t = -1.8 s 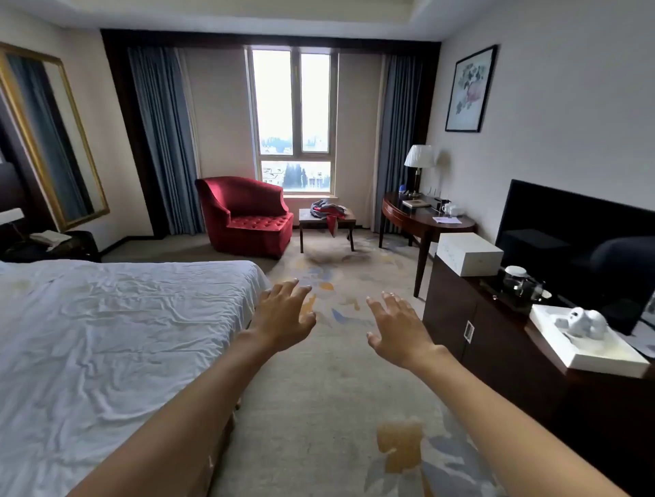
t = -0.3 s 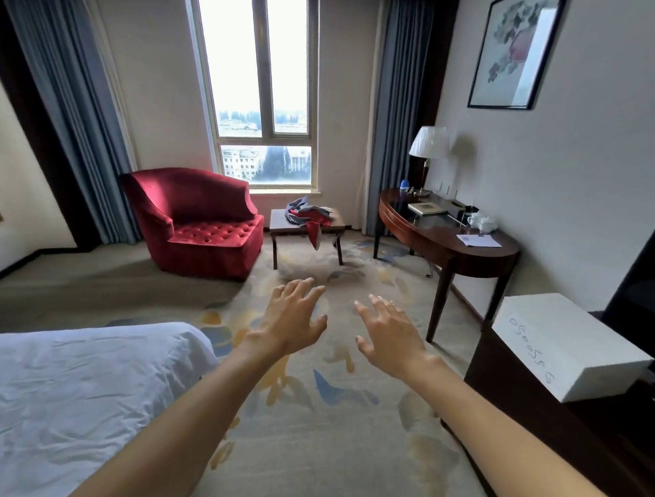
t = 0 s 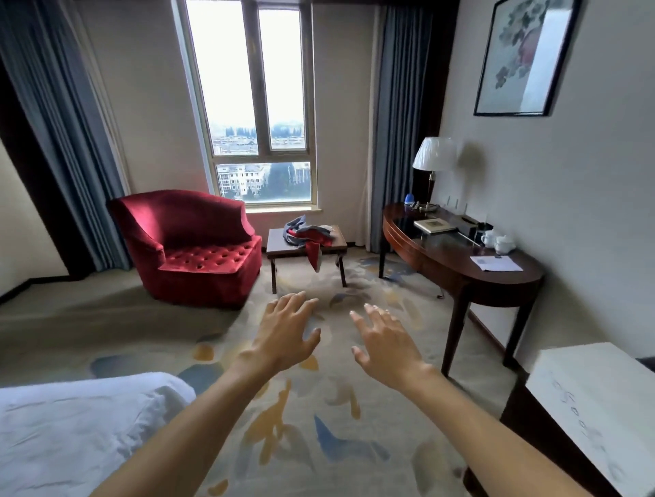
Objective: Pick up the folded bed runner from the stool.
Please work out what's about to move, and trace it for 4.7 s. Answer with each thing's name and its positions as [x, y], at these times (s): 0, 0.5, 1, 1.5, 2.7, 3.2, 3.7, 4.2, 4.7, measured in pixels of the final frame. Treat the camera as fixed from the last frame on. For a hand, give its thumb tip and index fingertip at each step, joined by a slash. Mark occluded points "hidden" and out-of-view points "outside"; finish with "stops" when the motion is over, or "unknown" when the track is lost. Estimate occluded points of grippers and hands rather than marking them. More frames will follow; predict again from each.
left hand: [319, 331]/[316, 300] [294, 259]/[291, 244] [293, 222]/[291, 211] [304, 202]/[301, 195] [304, 181]/[303, 176] [301, 185]/[299, 183] [299, 202]/[297, 201] [302, 230]/[298, 227] [299, 235]/[293, 232]
right hand: [351, 345]/[353, 306] [320, 267]/[320, 246] [311, 228]/[312, 213] [318, 204]/[318, 193] [315, 186]/[314, 180] [310, 191]/[309, 186] [308, 206]/[309, 204] [309, 228]/[308, 222] [310, 236]/[311, 230]

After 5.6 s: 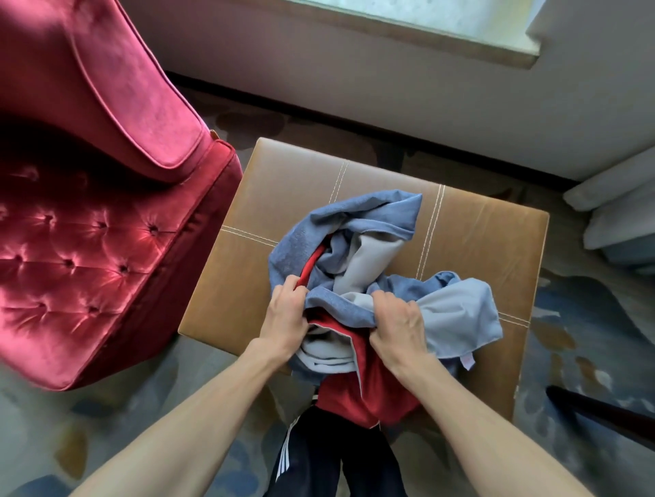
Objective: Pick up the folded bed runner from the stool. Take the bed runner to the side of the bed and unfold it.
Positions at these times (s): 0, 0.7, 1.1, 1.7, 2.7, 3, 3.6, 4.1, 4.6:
blue, red and gray bed runner: [353, 302] [246, 280] [8, 331] hidden hidden hidden hidden hidden hidden
left hand: [300, 305]/[305, 304] [138, 301]/[154, 273] outside unknown
right hand: [388, 323]/[376, 303] [283, 311]/[261, 277] [16, 333]/outside unknown

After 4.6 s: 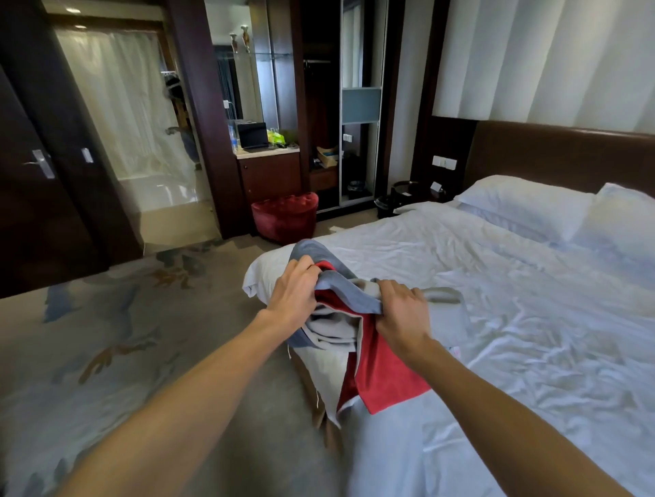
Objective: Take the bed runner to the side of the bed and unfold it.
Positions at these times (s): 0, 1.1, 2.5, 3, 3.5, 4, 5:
blue, red and gray bed runner: [358, 328] [394, 249] [425, 288] [426, 307] [426, 305] [430, 298] [445, 312]
left hand: [308, 288]/[316, 278] [374, 219]/[378, 218] [411, 277]/[416, 279] [412, 300]/[416, 300] [411, 299]/[419, 291] [414, 300]/[425, 294] [470, 345]/[475, 345]
right hand: [392, 323]/[382, 298] [412, 250]/[411, 237] [437, 300]/[438, 293] [434, 319]/[438, 315] [436, 317]/[444, 308] [444, 320]/[445, 318] [512, 391]/[506, 383]

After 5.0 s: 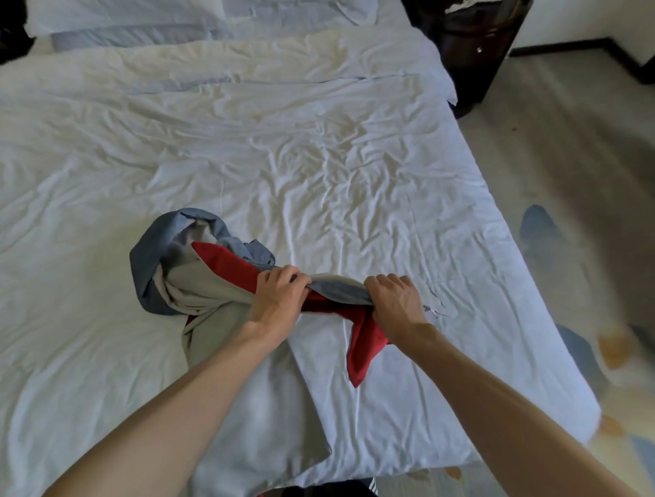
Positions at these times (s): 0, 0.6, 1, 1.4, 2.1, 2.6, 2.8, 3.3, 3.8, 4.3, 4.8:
blue, red and gray bed runner: [235, 292] [263, 286] [289, 291] [323, 296] [332, 305] [323, 308] [321, 304] [321, 304] [292, 289] stops
left hand: [303, 290]/[305, 282] [373, 277]/[374, 278] [445, 269]/[443, 272] [512, 268]/[508, 271] [515, 263]/[510, 267] [476, 248]/[473, 251] [467, 237]/[462, 238] [452, 246]/[446, 235] [399, 276]/[387, 265] [288, 346]/[275, 336] [234, 333]/[224, 323]
right hand: [387, 299]/[373, 294] [465, 310]/[451, 299] [537, 298]/[524, 288] [601, 291]/[595, 284] [585, 285]/[575, 281] [529, 256]/[524, 255] [525, 244]/[514, 239] [498, 246]/[497, 233] [439, 274]/[434, 255] [336, 333]/[331, 308] [277, 327]/[274, 302]

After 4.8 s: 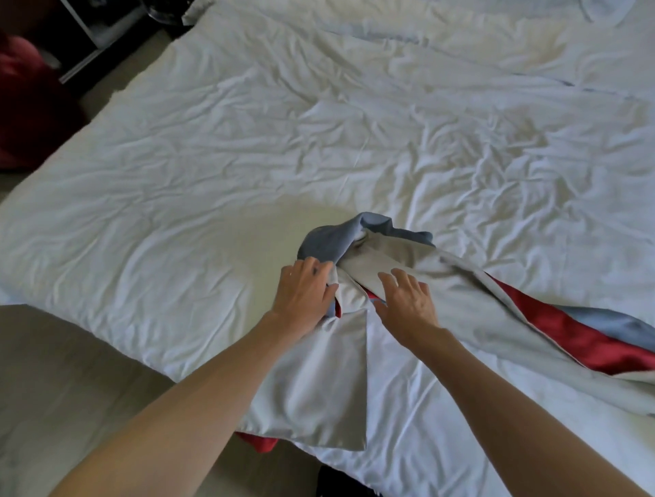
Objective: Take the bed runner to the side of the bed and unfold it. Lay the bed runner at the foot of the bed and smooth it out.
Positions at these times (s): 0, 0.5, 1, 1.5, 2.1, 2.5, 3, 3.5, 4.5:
blue, red and gray bed runner: [384, 261] [384, 261] [368, 275] [378, 283] [408, 328] [418, 361] [406, 373] [370, 364] [384, 394]
left hand: [334, 280]/[327, 265] [350, 248]/[341, 226] [350, 247]/[342, 223] [330, 247]/[329, 234] [361, 332]/[375, 309] [374, 402]/[374, 396] [370, 432]/[367, 426] [346, 330]/[347, 319] [331, 274]/[333, 273]
right hand: [374, 296]/[381, 271] [377, 265]/[385, 245] [394, 267]/[389, 261] [408, 327]/[395, 311] [445, 462]/[434, 448] [445, 486]/[447, 449] outside/[423, 479] [403, 390]/[409, 389] [364, 307]/[369, 281]

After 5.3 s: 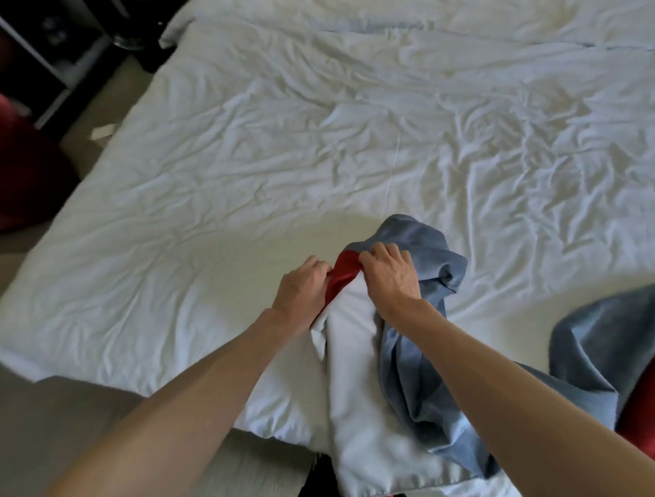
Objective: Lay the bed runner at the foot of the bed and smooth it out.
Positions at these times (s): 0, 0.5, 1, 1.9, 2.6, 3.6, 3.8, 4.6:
blue, red and gray bed runner: [430, 379] [342, 376] [266, 332] [185, 267] [166, 282] [162, 309] [150, 314] [113, 339]
left hand: [330, 273]/[327, 274] [218, 297]/[223, 303] [116, 310]/[125, 313] [66, 248]/[70, 250] [76, 262]/[83, 260] [70, 287]/[77, 283] [62, 287]/[79, 286] [54, 302]/[49, 297]
right hand: [373, 275]/[362, 260] [275, 292]/[256, 274] [182, 304]/[165, 288] [108, 254]/[110, 239] [101, 282]/[110, 262] [63, 304]/[79, 312] [66, 317]/[71, 321] [29, 344]/[21, 354]

